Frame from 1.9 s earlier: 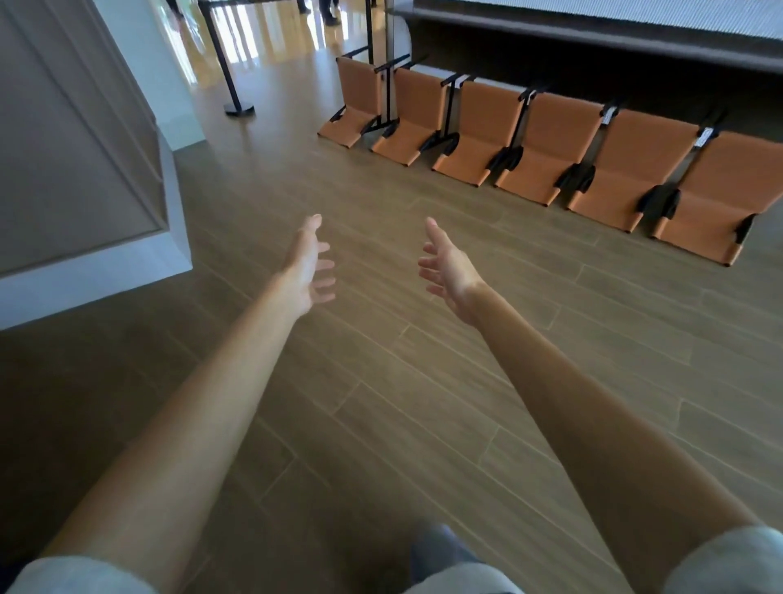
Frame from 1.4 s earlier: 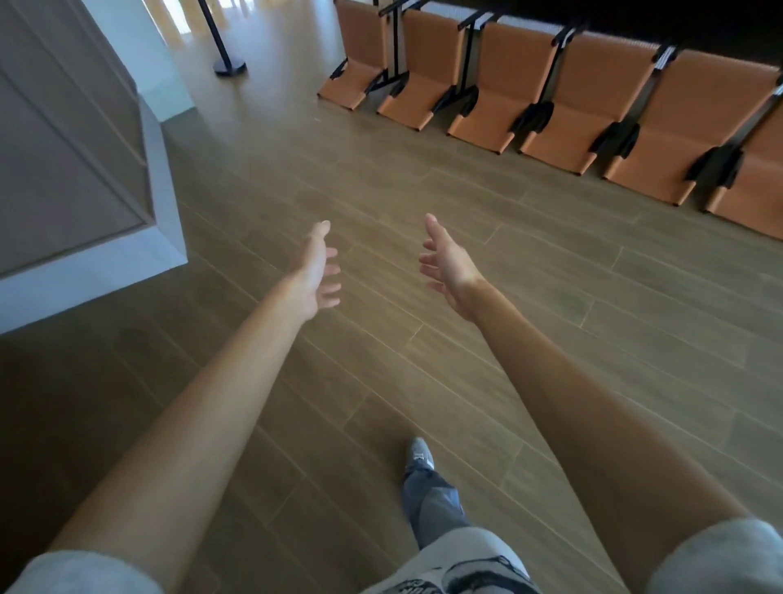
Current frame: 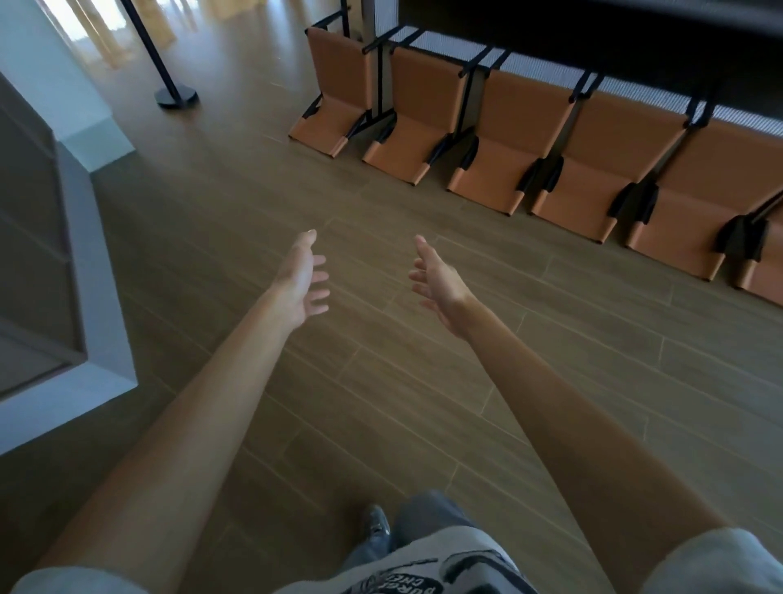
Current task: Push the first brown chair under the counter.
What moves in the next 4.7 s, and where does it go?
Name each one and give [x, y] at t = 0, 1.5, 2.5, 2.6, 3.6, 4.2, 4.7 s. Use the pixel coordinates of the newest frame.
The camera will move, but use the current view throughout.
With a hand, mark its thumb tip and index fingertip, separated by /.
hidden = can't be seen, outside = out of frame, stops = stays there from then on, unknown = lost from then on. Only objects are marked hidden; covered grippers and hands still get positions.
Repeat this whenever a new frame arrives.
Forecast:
left hand: [314, 234]/[330, 261] [289, 81]/[301, 102] [227, 27]/[239, 43] [231, 13]/[242, 33] outside outside outside
right hand: [416, 236]/[414, 260] [350, 64]/[349, 98] [283, 16]/[284, 42] [287, 10]/[287, 36] outside outside outside

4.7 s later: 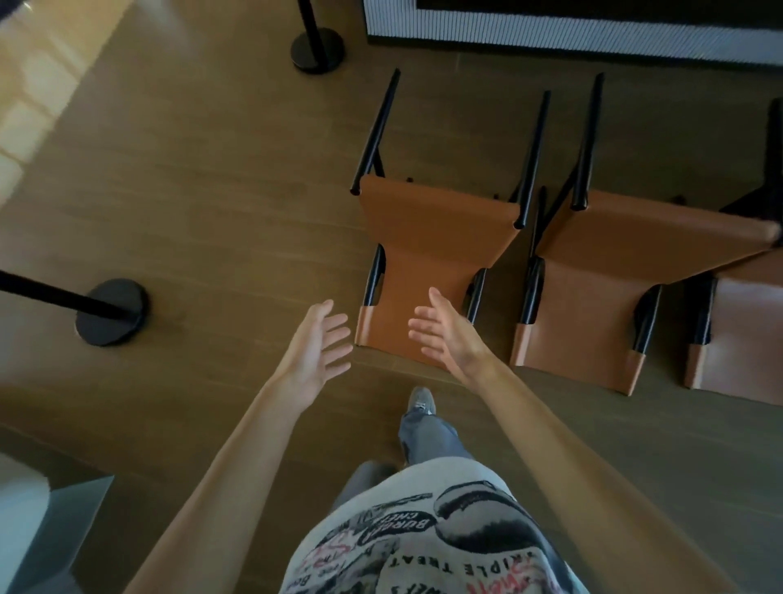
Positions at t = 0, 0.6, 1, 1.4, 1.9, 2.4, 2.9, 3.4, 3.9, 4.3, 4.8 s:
brown leather chair with black legs: [431, 254] [431, 254] [431, 254] [431, 254] [431, 254] [425, 273] [426, 270] [430, 230] [444, 163] [454, 117] [462, 41]
left hand: [334, 304]/[349, 316] [377, 296]/[384, 310] [380, 317]/[384, 325] [381, 335]/[385, 342] [372, 331]/[375, 332] [372, 345]/[370, 336] [368, 347]/[370, 334] [354, 313]/[361, 299] [384, 243]/[403, 224] [404, 185]/[427, 168] [425, 91]/[445, 74]
right hand: [429, 290]/[414, 311] [436, 303]/[421, 315] [430, 326]/[420, 333] [427, 345]/[417, 351] [428, 348]/[425, 348] [438, 368]/[444, 359] [448, 373]/[447, 357] [462, 344]/[467, 322] [491, 264]/[497, 240] [480, 198]/[473, 166] [473, 91]/[469, 73]

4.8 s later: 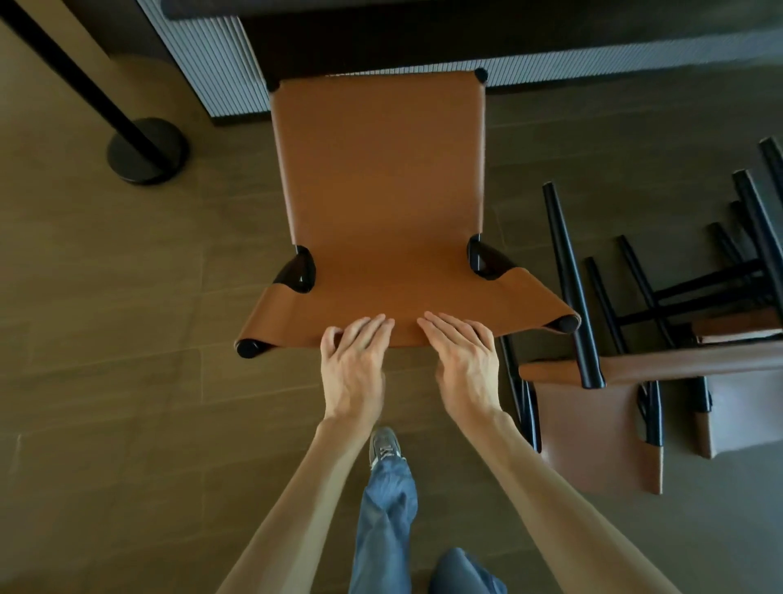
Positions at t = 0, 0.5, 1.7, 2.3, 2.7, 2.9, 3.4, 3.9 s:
brown leather chair with black legs: [387, 239] [384, 181] [380, 148] [379, 149] [378, 151] [377, 153] [378, 147] [374, 118]
left hand: [365, 366]/[387, 325] [356, 245]/[375, 205] [354, 148]/[374, 121] [352, 142]/[374, 127] [327, 140]/[355, 142] [317, 134]/[349, 135] [315, 126]/[344, 124] [305, 73]/[330, 79]
right hand: [444, 353]/[428, 322] [435, 225]/[419, 199] [418, 130]/[404, 128] [419, 137]/[405, 139] [419, 131]/[405, 133] [421, 138]/[404, 135] [426, 130]/[405, 123] [418, 85]/[400, 79]

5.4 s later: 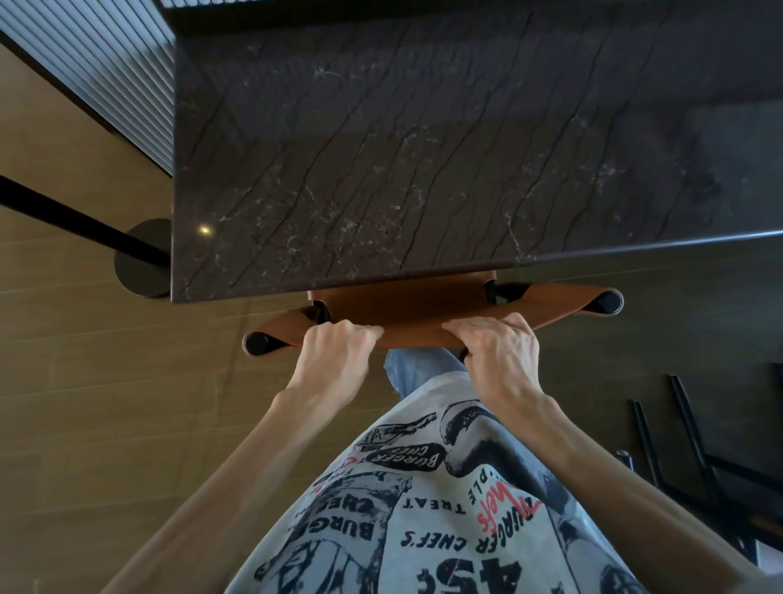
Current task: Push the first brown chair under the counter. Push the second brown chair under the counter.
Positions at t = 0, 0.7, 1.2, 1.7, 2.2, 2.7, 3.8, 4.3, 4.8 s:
brown leather chair with black legs: [410, 304] [406, 304] [405, 306] [406, 307] [405, 309] [402, 306] [400, 305] [395, 296] [395, 296]
left hand: [345, 345]/[371, 335] [341, 345]/[373, 328] [347, 352]/[373, 330] [349, 362]/[376, 336] [342, 363]/[374, 337] [339, 356]/[367, 332] [358, 381]/[361, 350] [314, 477]/[319, 438] outside/[377, 583]
right hand: [478, 354]/[451, 324] [473, 356]/[446, 325] [469, 360]/[445, 335] [470, 367]/[445, 342] [463, 374]/[441, 349] [459, 368]/[436, 345] [423, 379]/[424, 347] [477, 498]/[439, 442] outside/[563, 592]

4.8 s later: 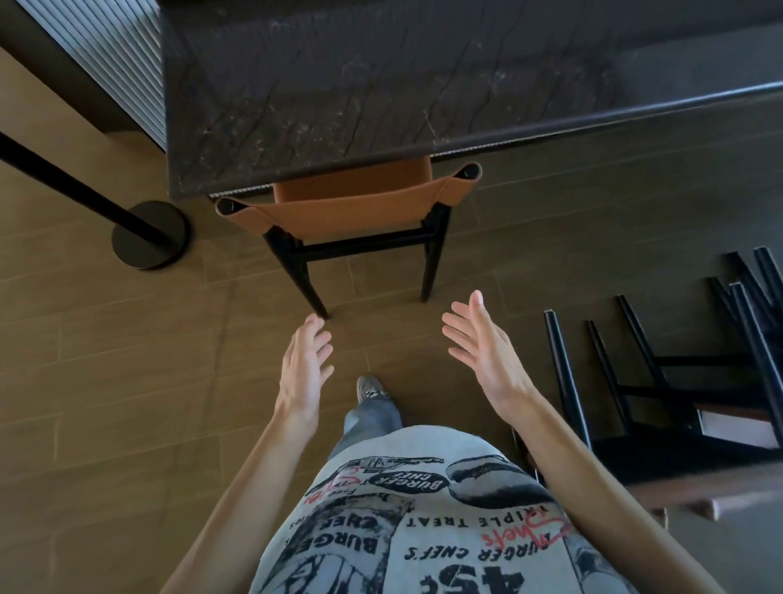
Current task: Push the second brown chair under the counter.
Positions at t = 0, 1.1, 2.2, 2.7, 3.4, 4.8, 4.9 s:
left hand: [313, 319]/[325, 317] outside outside outside outside outside outside
right hand: [474, 297]/[451, 302] outside/[612, 586] outside outside outside outside outside

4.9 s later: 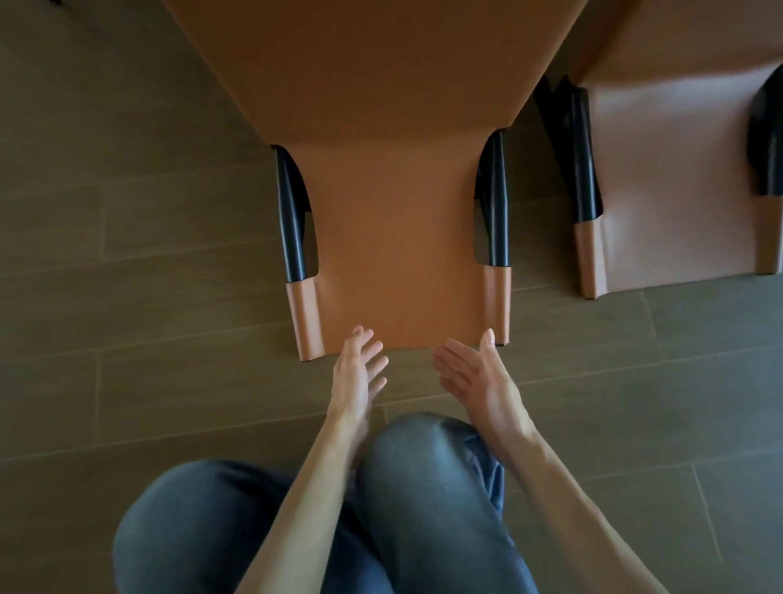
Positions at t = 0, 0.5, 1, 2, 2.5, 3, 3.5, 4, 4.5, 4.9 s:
brown leather chair with black legs: [391, 145] [391, 145] [391, 145] [389, 122] outside outside outside outside outside outside
left hand: [359, 330]/[375, 330] [377, 339]/[386, 345] [372, 350]/[394, 352] [361, 337]/[385, 333] [354, 82]/outside outside unknown
right hand: [485, 330]/[442, 341] [457, 335]/[425, 347] [456, 335]/[422, 352] [450, 314]/[434, 321] outside unknown

